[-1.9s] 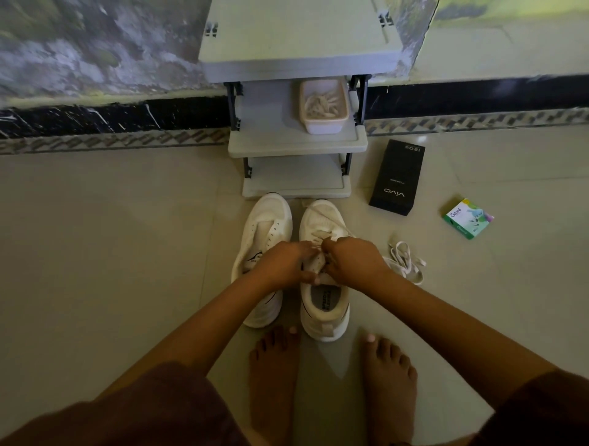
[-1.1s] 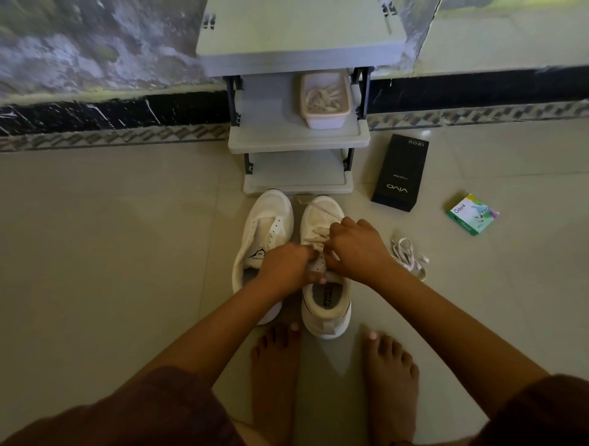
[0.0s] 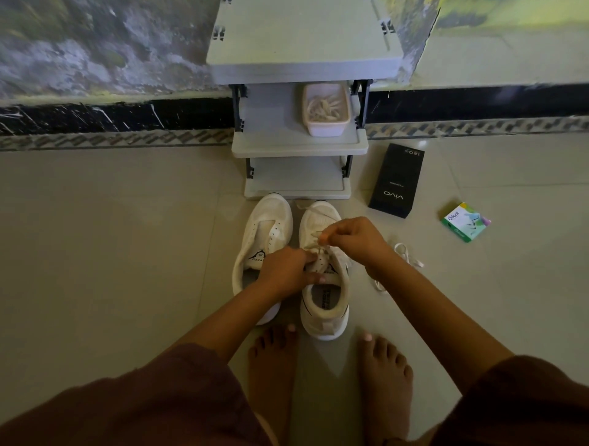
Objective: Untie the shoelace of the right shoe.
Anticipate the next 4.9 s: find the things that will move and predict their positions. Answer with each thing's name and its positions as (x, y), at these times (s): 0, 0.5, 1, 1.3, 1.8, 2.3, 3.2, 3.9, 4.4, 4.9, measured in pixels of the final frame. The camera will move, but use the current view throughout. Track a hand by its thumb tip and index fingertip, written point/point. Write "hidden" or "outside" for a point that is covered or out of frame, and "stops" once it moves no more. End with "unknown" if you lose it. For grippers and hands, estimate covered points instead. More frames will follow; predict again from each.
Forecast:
left hand: (327, 275)/(312, 264) (328, 275)/(313, 259) (329, 274)/(315, 260) (327, 273)/(317, 257) (329, 275)/(317, 258) (329, 275)/(317, 258) (330, 276)/(310, 265) (327, 274)/(318, 249) (315, 258)/(311, 243) (328, 249)/(324, 246)
right hand: (319, 237)/(317, 238) (322, 250)/(326, 248) (320, 267)/(326, 253) (320, 239)/(318, 236) (324, 245)/(323, 247) (326, 254)/(327, 247) (326, 258)/(325, 251) (327, 268)/(341, 226) (339, 257)/(338, 237) (322, 273)/(340, 241)

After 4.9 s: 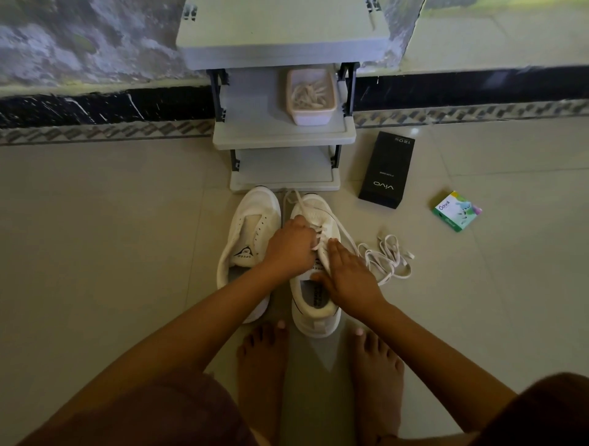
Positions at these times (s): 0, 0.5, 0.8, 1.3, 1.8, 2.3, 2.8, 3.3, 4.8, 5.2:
left hand: (316, 243)/(313, 240) (313, 239)/(311, 237) (323, 240)/(324, 231) (328, 229)/(329, 224) (316, 234)/(313, 243) (310, 246)/(308, 246) (310, 248)/(310, 242) (314, 256)/(316, 232) (308, 271)/(305, 236) (312, 273)/(307, 238)
right hand: (311, 269)/(329, 235) (312, 269)/(327, 236) (312, 270)/(324, 237) (312, 270)/(324, 237) (311, 270)/(320, 238) (310, 271)/(322, 239) (312, 270)/(324, 236) (311, 270)/(322, 239) (311, 250)/(330, 218) (310, 248)/(311, 233)

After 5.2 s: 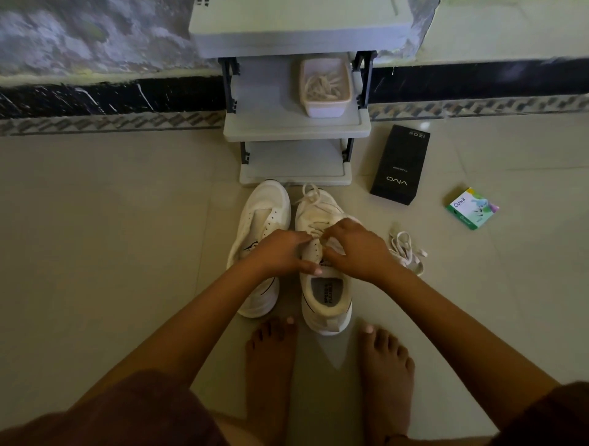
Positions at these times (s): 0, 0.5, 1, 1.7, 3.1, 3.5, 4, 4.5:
left hand: (323, 269)/(318, 233) (328, 273)/(314, 242) (328, 272)/(314, 239) (328, 272)/(312, 247) (330, 270)/(315, 241) (331, 270)/(317, 248) (332, 271)/(317, 249) (330, 270)/(317, 242)
right hand: (321, 244)/(322, 228) (315, 231)/(321, 233) (321, 231)/(327, 234) (325, 235)/(330, 232) (317, 228)/(311, 230) (328, 250)/(331, 237) (321, 259)/(320, 231) (320, 232)/(316, 221)

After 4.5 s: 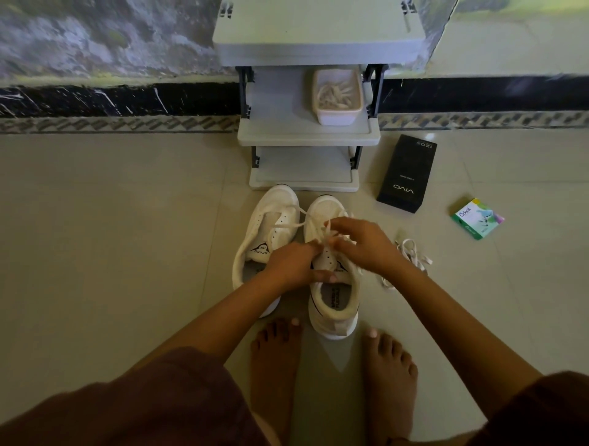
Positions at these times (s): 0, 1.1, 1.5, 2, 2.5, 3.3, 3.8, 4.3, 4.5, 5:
white shoelace: (327, 232) (331, 234) (339, 233) stops
left hand: (337, 274)/(324, 246) (336, 275)/(323, 240) (332, 268)/(332, 226) (334, 248)/(332, 239) (337, 241)/(334, 234) (333, 238)/(325, 241) (335, 240)/(327, 239) (336, 253)/(335, 240) (329, 235)/(320, 237) (329, 241)/(320, 233)
right hand: (328, 236)/(325, 225) (333, 263)/(342, 233) (333, 276)/(345, 230) (329, 271)/(346, 236) stops

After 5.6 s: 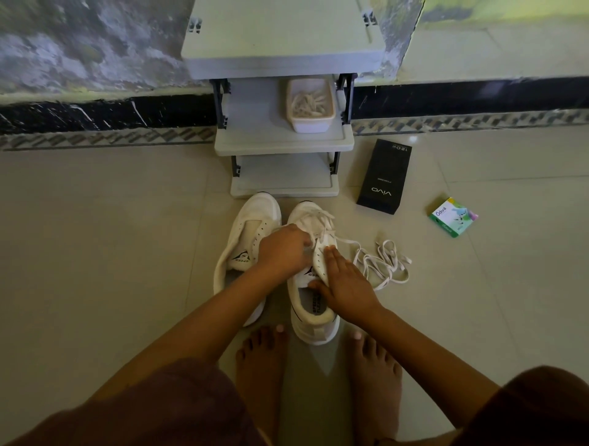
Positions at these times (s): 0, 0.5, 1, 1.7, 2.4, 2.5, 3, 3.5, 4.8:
white shoelace: (321, 235) (326, 231) (321, 235) (330, 240) (329, 232) (329, 233) (328, 239) (323, 237) (310, 240)
left hand: (316, 252)/(311, 243) (324, 233)/(328, 231) (307, 246)/(309, 243) (327, 251)/(332, 247) (326, 235)/(325, 234) (325, 234)/(323, 229) (303, 244)/(304, 239) (302, 261)/(299, 224) (314, 285)/(305, 245)
right hand: (308, 278)/(325, 242) (310, 276)/(328, 243) (309, 278)/(324, 244) (309, 279)/(322, 244) (312, 278)/(327, 244) (310, 278)/(326, 245) (308, 277)/(324, 244) (311, 271)/(326, 236) (306, 242)/(306, 239)

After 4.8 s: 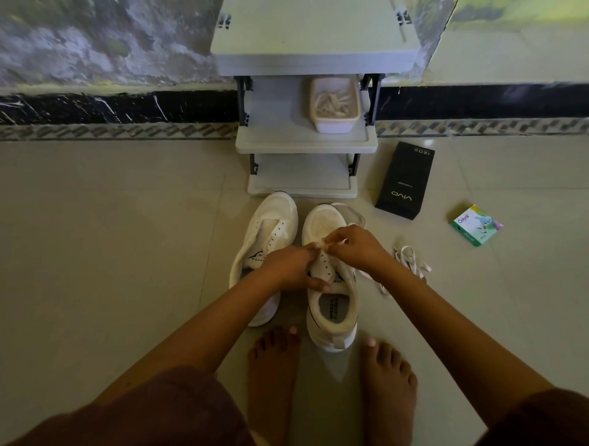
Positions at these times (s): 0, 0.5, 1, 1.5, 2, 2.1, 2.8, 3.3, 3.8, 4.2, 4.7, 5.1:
right hand: (323, 244)/(323, 241) (326, 227)/(323, 230) (327, 235)/(322, 238) (334, 258)/(339, 248) (334, 257)/(338, 243) (336, 252)/(340, 246) (333, 254)/(337, 247) (333, 264)/(338, 246) (327, 260)/(327, 248) (334, 237)/(331, 237) (322, 262)/(332, 253) (328, 230)/(327, 230)

